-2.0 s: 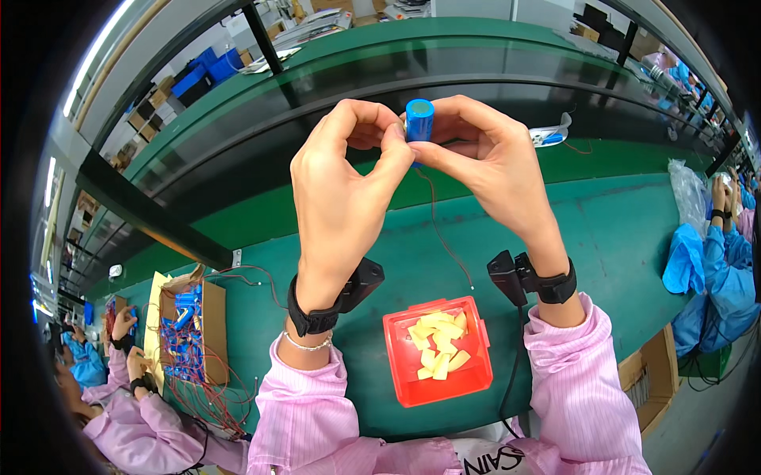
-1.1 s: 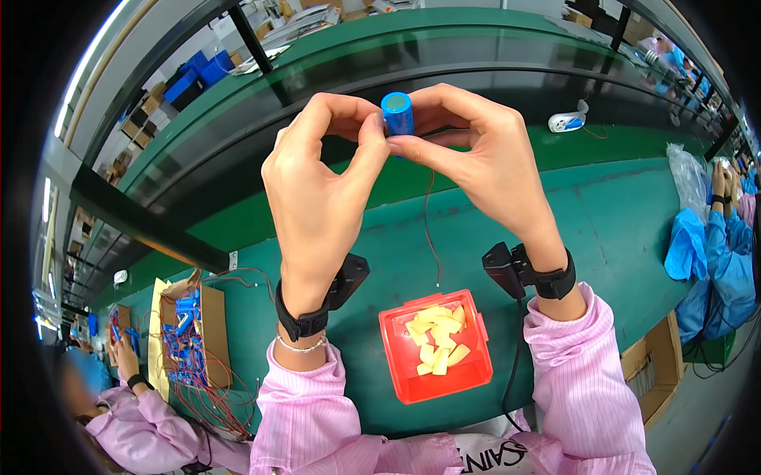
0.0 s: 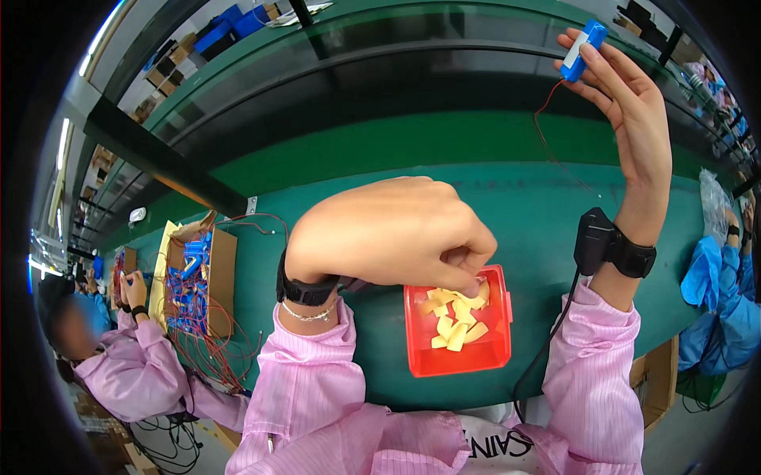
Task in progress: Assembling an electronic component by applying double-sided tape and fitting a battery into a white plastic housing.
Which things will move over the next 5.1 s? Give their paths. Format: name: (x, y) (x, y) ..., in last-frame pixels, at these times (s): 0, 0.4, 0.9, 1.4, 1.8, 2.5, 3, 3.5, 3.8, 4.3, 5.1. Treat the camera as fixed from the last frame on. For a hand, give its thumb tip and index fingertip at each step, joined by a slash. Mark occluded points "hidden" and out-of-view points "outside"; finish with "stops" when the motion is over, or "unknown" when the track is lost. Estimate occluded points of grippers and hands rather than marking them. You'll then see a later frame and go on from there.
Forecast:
blue battery with wire lead: (583, 52) (508, 87) (470, 76) (440, 104) (425, 119) (355, 112) (324, 102) (371, 83) (440, 61) (476, 53) (504, 82)
left hand: (463, 281)/(451, 265) (484, 156)/(463, 104) (483, 112)/(482, 137) (420, 98)/(422, 106) (412, 87)/(420, 112) (354, 102)/(357, 106) (306, 93)/(325, 104) (337, 64)/(367, 84) (404, 49)/(433, 62) (465, 70)/(468, 41) (509, 120)/(496, 85)
right hand: (593, 49)/(572, 37) (511, 96)/(502, 69) (478, 79)/(476, 71) (511, 109)/(512, 111) (527, 124)/(522, 131) (542, 109)/(542, 127) (543, 111)/(561, 126) (474, 125)/(471, 129) (449, 95)/(437, 43) (490, 63)/(465, 13) (513, 97)/(510, 54)

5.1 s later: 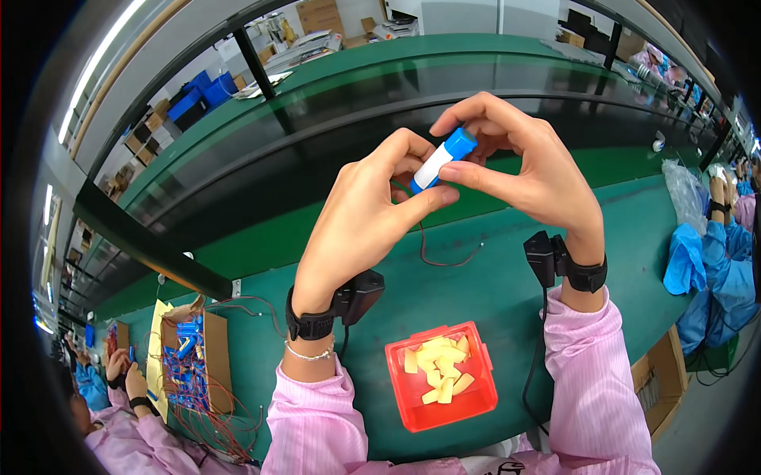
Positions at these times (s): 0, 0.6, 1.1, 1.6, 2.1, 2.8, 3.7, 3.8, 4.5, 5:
blue battery with wire lead: (442, 160) (439, 165) (440, 165) (431, 144) (439, 123) (463, 106) (407, 144) (407, 142) (380, 160) (376, 155)
white plastic housing: (145, 290) (145, 290) (145, 290) (145, 290) (145, 290) (244, 234) (358, 118) (366, 118) (326, 141) (336, 158)
left hand: (452, 195)/(437, 162) (442, 187)/(431, 156) (447, 186)/(434, 149) (443, 170)/(427, 133) (428, 147)/(424, 112) (232, 235)/(230, 224) (376, 133)/(370, 137) (377, 133)/(371, 135) (308, 121)/(376, 96) (312, 134)/(378, 101)
right hand: (451, 174)/(444, 132) (457, 184)/(453, 138) (455, 175)/(450, 139) (456, 164)/(458, 127) (455, 152)/(452, 123) (468, 122)/(469, 106) (407, 163)/(399, 149) (408, 161)/(400, 147) (395, 179)/(396, 156) (398, 178)/(400, 151)

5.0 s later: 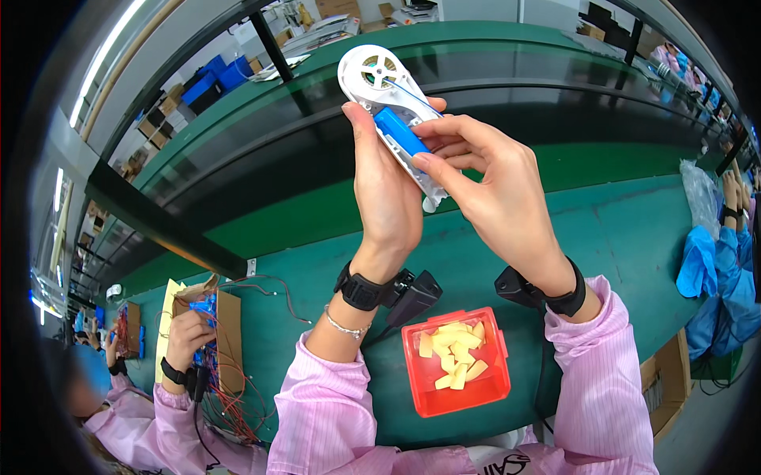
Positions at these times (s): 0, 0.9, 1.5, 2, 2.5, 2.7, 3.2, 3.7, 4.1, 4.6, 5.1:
blue battery with wire lead: (402, 134) (449, 180) (460, 120) (390, 160) (343, 192) stops
white plastic housing: (394, 115) (514, 162) (521, 116) (335, 155) (326, 206) stops
blue battery with wire lead: hidden hidden hidden hidden hidden hidden hidden (174, 282) (373, 139) (443, 134) (435, 148)
yellow tape backing strip: hidden hidden hidden hidden hidden hidden hidden hidden hidden (433, 128) (422, 150)
left hand: (337, 110)/(405, 80) (402, 112)/(484, 136) (467, 140)/(453, 109) (338, 150)/(351, 145) (328, 166)/(331, 172) (196, 263)/(193, 257) (218, 309)/(210, 320) (154, 284)/(158, 286) (329, 137)/(336, 138) (407, 147)/(404, 140) (411, 144)/(407, 135)
right hand: (425, 158)/(427, 131) (456, 165)/(446, 123) (473, 101)/(483, 58) (595, 61)/(570, 45) (584, 60)/(566, 49) (594, 57)/(578, 47) (592, 59)/(576, 48) (559, 77)/(535, 61) (420, 155)/(391, 204) (457, 124)/(429, 118) (439, 152)/(423, 138)

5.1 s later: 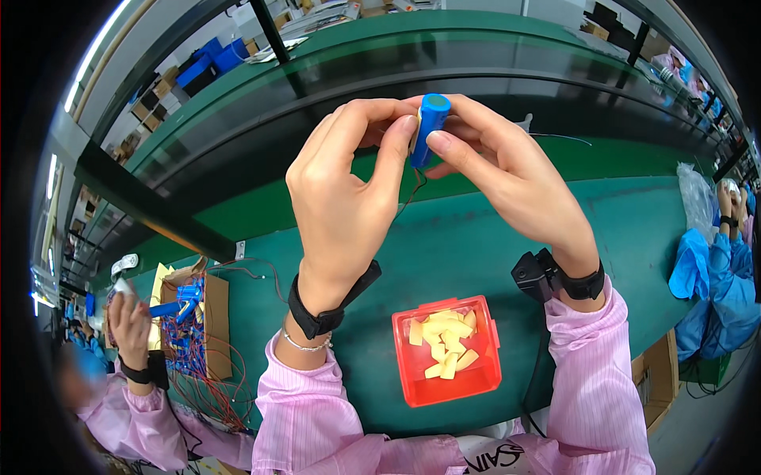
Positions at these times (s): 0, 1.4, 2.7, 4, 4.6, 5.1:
blue battery with wire lead: (429, 128) (421, 135) (425, 137) (414, 121) (424, 111) (418, 113)
yellow tape backing strip: (416, 131) hidden hidden (400, 128) (414, 114) (401, 118)
left hand: (405, 123)/(401, 114) (404, 135)/(400, 132) (404, 135)/(403, 124) (383, 118)/(385, 119) (400, 113)/(397, 107) (407, 127)/(399, 114)
right hand: (434, 133)/(417, 119) (428, 143)/(423, 119) (433, 150)/(419, 115) (436, 143)/(423, 111) (449, 127)/(425, 104) (445, 128)/(420, 100)

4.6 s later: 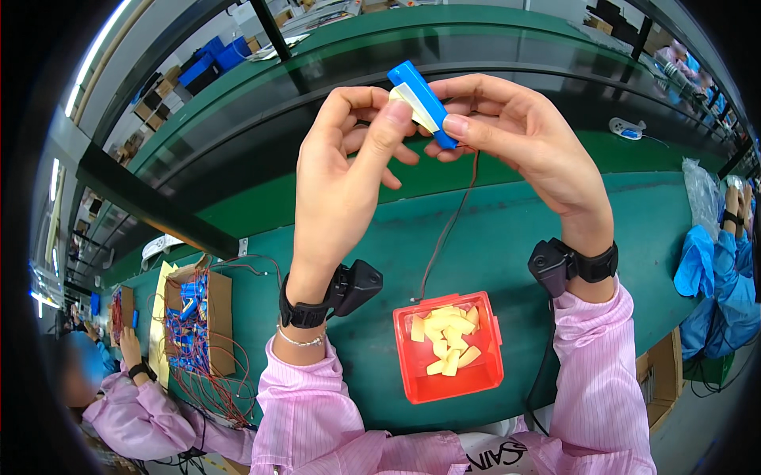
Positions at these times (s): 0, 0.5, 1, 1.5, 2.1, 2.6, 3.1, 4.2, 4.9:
blue battery with wire lead: (423, 104) (417, 107) (409, 106) (413, 115) (554, 25) (549, 37) (440, 78) (375, 134) (370, 138)
yellow tape backing strip: (413, 108) (401, 112) (399, 114) (394, 127) (457, 316) hidden hidden hidden hidden
white plastic housing: (160, 245) (160, 245) (160, 245) (160, 245) (160, 245) (251, 204) (286, 136) (352, 113) (354, 115)
left hand: (398, 107)/(397, 102) (406, 121)/(398, 108) (400, 122)/(393, 115) (389, 128)/(392, 126) (449, 303)/(456, 293) (247, 200)/(250, 191) (277, 121)/(276, 123) (324, 108)/(365, 83) (326, 121)/(368, 95)
right hand: (448, 120)/(424, 98) (443, 121)/(419, 94) (426, 155)/(406, 93) (449, 138)/(416, 101) (578, 56)/(543, 26) (569, 62)/(542, 38) (459, 99)/(442, 74) (396, 157)/(393, 127) (394, 175)/(388, 140)

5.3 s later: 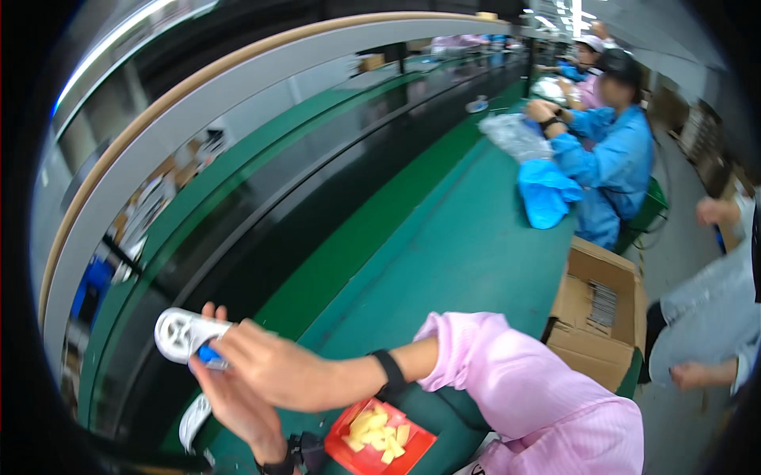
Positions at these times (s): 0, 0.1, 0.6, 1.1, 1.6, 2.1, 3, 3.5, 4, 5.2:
blue battery with wire lead: (210, 354) (214, 349) (216, 353) (234, 333) hidden hidden hidden hidden hidden hidden
white plastic housing: (196, 338) (215, 335) (198, 343) (208, 327) (236, 315) (275, 250) stops
blue battery with wire lead: hidden hidden hidden hidden hidden hidden hidden (240, 330) (235, 347) (242, 285)
yellow tape backing strip: hidden hidden hidden hidden hidden hidden hidden (239, 331) (233, 353) (229, 298)
left hand: (193, 355)/(204, 309) (194, 356)/(204, 309) (194, 362)/(195, 315) (206, 336)/(204, 302) (214, 309)/(221, 304) (201, 421)/(202, 418) (136, 450)/(136, 440) (284, 367)/(284, 362) (226, 357)/(220, 352) (201, 384)/(208, 372)
right hand: (244, 370)/(223, 339) (245, 370)/(226, 341) (242, 374)/(217, 343) (245, 356)/(225, 325) (263, 289)/(256, 281) (277, 265)/(272, 265) (249, 326)/(241, 330) (248, 314)/(241, 332) (241, 351)/(231, 335) (247, 290)/(233, 278)

